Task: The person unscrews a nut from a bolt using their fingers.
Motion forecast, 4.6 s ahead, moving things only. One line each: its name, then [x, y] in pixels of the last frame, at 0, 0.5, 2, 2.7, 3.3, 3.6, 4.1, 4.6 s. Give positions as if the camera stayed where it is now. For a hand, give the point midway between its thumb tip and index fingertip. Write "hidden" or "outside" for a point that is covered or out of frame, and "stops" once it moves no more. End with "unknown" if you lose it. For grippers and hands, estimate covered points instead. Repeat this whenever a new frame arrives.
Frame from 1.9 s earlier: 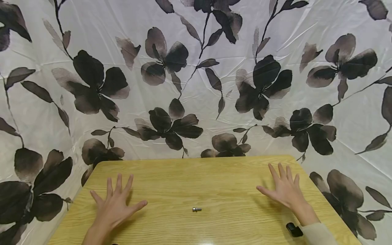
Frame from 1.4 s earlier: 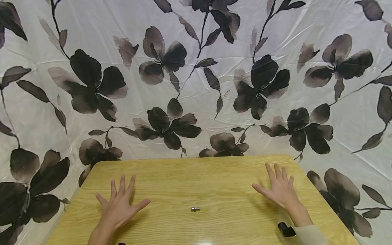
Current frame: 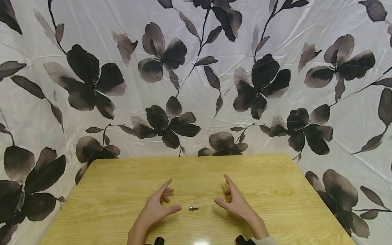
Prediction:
silver bolt: [194, 208] [194, 208] [192, 208] [195, 196] [195, 184] stops
silver hex nut: [192, 208] [192, 208] [192, 208] [194, 196] [195, 184] stops
left hand: [171, 190] [183, 206] [185, 207] [188, 194] [188, 184] stops
right hand: [214, 184] [199, 197] [188, 206] [192, 195] [194, 183] stops

